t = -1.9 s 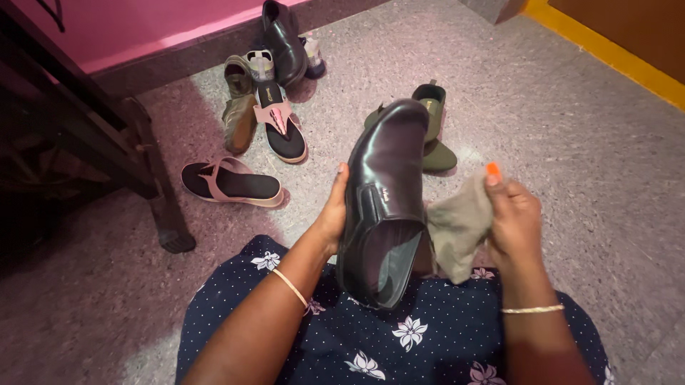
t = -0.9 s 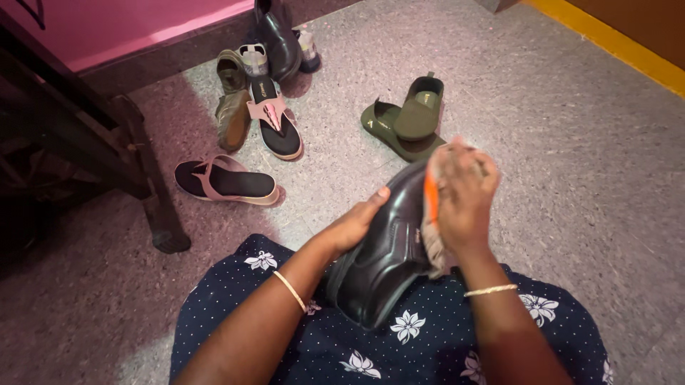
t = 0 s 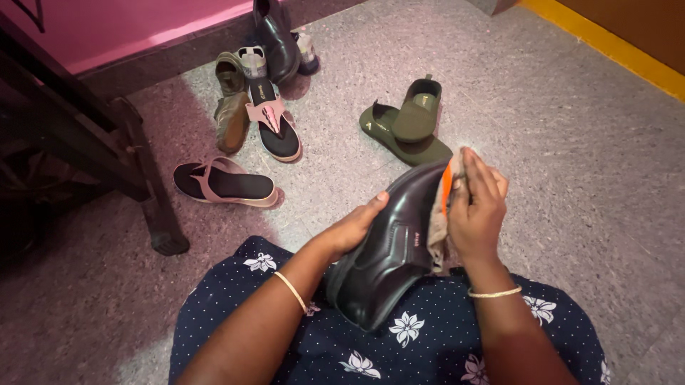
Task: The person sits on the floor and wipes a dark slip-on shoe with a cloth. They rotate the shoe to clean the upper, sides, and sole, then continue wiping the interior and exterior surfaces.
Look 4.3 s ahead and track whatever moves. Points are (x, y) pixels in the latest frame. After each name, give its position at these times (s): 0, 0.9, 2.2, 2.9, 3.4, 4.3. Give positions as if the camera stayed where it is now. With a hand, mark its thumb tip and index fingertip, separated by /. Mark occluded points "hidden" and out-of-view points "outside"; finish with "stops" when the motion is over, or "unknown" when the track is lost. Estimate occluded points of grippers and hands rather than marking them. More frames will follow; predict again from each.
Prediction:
beige cloth with orange trim: (441, 212) (432, 217) (440, 211) (441, 210) (410, 220) (427, 215)
left hand: (384, 193)/(404, 216) (380, 193)/(397, 220) (381, 194)/(397, 222) (377, 192)/(396, 216) (377, 194)/(394, 216) (367, 181)/(382, 188)
right hand: (461, 182)/(464, 151) (439, 194)/(439, 171) (458, 186)/(454, 168) (458, 187)/(456, 166) (379, 241)/(371, 228) (435, 195)/(423, 182)

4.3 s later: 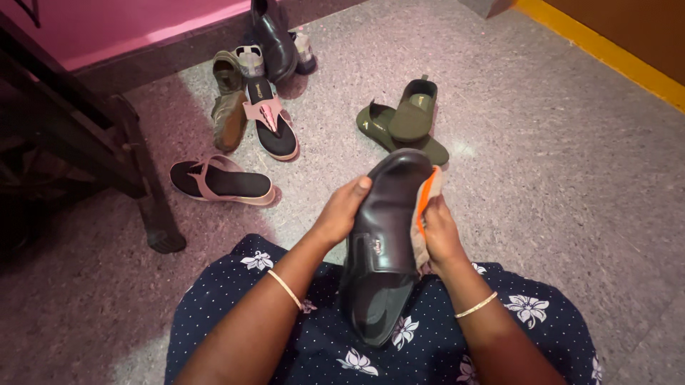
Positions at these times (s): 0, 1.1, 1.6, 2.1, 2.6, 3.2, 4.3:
black leather slip-on shoe: (385, 244) (367, 252) (364, 249) stops
beige cloth with orange trim: (425, 214) (411, 222) (421, 204) (381, 222) (380, 201) (374, 210) (359, 258)
left hand: (365, 180)/(381, 187) (375, 176)/(373, 168) (364, 171)/(366, 167) (364, 171)/(361, 166) (361, 171)/(356, 167) stops
right hand: (433, 194)/(421, 181) (410, 184)/(408, 171) (440, 188)/(441, 189) (384, 228)/(378, 208) (381, 218)/(376, 192) (389, 235)/(370, 212) (393, 273)/(362, 265)

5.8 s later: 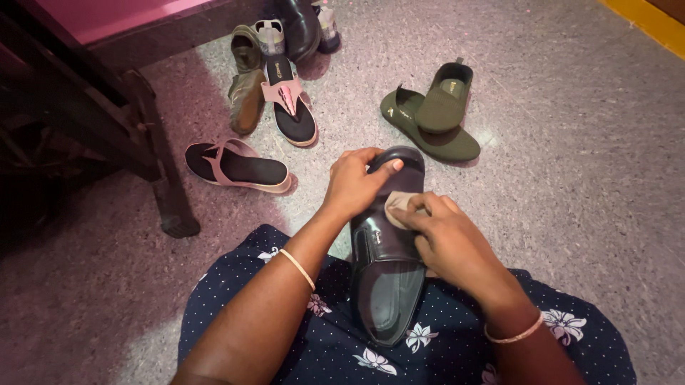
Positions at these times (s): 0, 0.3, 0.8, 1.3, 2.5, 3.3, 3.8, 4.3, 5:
black leather slip-on shoe: (387, 244) (388, 241) (387, 244) (387, 243) (379, 241) (360, 194) (364, 200) (377, 213) (373, 173)
beige cloth with orange trim: (399, 209) (383, 253) (391, 230) (405, 213) (412, 237) (433, 233) (423, 241) (427, 291) (416, 273)
left hand: (400, 165)/(385, 157) (399, 163)/(386, 155) (399, 162)/(386, 157) (398, 162)/(384, 157) (380, 151)/(379, 154) (309, 122)/(306, 132) (340, 131)/(326, 133) (305, 116)/(317, 124) (339, 136)/(371, 134)
right hand: (422, 240)/(389, 218) (421, 276)/(379, 265) (426, 262)/(383, 241) (426, 237)/(400, 219) (414, 226)/(410, 218) (442, 216)/(433, 208) (386, 287)/(380, 263) (409, 282)/(393, 257) (407, 256)/(400, 232)

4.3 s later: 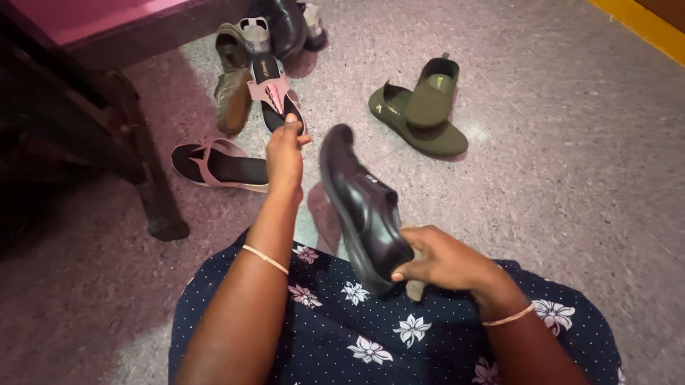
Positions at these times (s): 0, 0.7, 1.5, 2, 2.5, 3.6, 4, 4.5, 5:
black leather slip-on shoe: (364, 210) (360, 170) (381, 175) (378, 185) (375, 220) (377, 209) (370, 221) (369, 205) (357, 207)
beige cloth with orange trim: (415, 284) (405, 267) (403, 187) (417, 223) (421, 220) (380, 226) (381, 193) (389, 225) (360, 210)
left hand: (291, 116)/(304, 124) (324, 134)/(356, 132) (374, 165)/(365, 143) (395, 186)/(366, 143) (396, 231)/(385, 188) (364, 170)/(377, 169) (369, 168)/(378, 165) (366, 181)/(381, 176) (361, 177)/(373, 171)
right hand: (398, 276)/(381, 253) (395, 251)/(388, 228) (402, 213)/(395, 197) (429, 207)/(421, 194) (430, 195)/(421, 178) (384, 232)/(366, 219) (389, 222)/(375, 206) (366, 259)/(350, 251) (358, 247)/(352, 225)

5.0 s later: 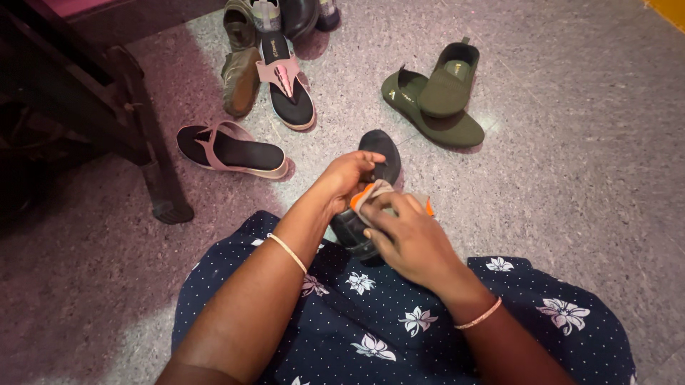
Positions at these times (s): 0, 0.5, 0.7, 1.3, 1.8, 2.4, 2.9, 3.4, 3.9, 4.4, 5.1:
black leather slip-on shoe: (366, 195) (391, 201) (400, 192) (392, 177) (390, 178) (389, 176) (389, 174) (390, 170) (386, 169) stops
beige cloth with orange trim: (372, 198) (400, 220) (423, 208) (406, 210) (402, 210) (403, 210) (402, 200) (406, 201) (402, 200) (384, 212) (426, 216)
left hand: (371, 164)/(384, 158) (407, 171)/(400, 165) (389, 223)/(380, 208) (388, 160)/(386, 176) (388, 157)/(385, 174) (387, 156)/(383, 174) (385, 152)/(385, 169) (383, 148)/(384, 165) (378, 147)/(378, 164) (379, 186)/(373, 192) (405, 207)/(374, 204)
right hand: (369, 236)/(363, 213) (398, 219)/(397, 203) (421, 200)/(422, 190) (416, 205)/(404, 191) (412, 195)/(406, 181) (414, 200)/(403, 188) (412, 197)/(399, 184) (417, 198)/(409, 184) (420, 207)/(406, 191) (389, 217)/(375, 205) (443, 192)/(435, 172)

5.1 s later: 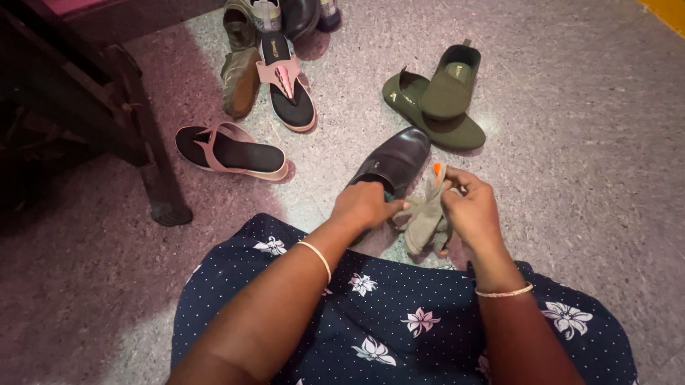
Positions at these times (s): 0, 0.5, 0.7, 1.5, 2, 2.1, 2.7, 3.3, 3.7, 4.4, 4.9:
black leather slip-on shoe: (385, 173) (389, 181) (394, 193) stops
beige cloth with orange trim: (427, 216) (430, 209) (416, 213) (396, 205) (403, 190) (399, 189) (400, 196) (413, 201) (403, 202) (400, 201) (416, 194)
left hand: (406, 207)/(375, 204) (374, 189)/(378, 173) (379, 201)/(383, 192) (377, 201)/(386, 193) (373, 203)/(380, 196) (371, 200)/(381, 196) (394, 179)/(394, 189) (398, 180)/(396, 192) (399, 184)/(396, 194) (383, 155)/(388, 180) (372, 151)/(377, 179)
right hand: (444, 192)/(437, 172) (452, 193)/(451, 160) (423, 199)/(420, 169) (403, 217)/(399, 179) (389, 222)/(399, 178) (383, 225)/(391, 180) (400, 216)/(394, 183) (419, 209)/(405, 182) (413, 211)/(398, 183) (404, 209)/(390, 182) (415, 213)/(407, 179)

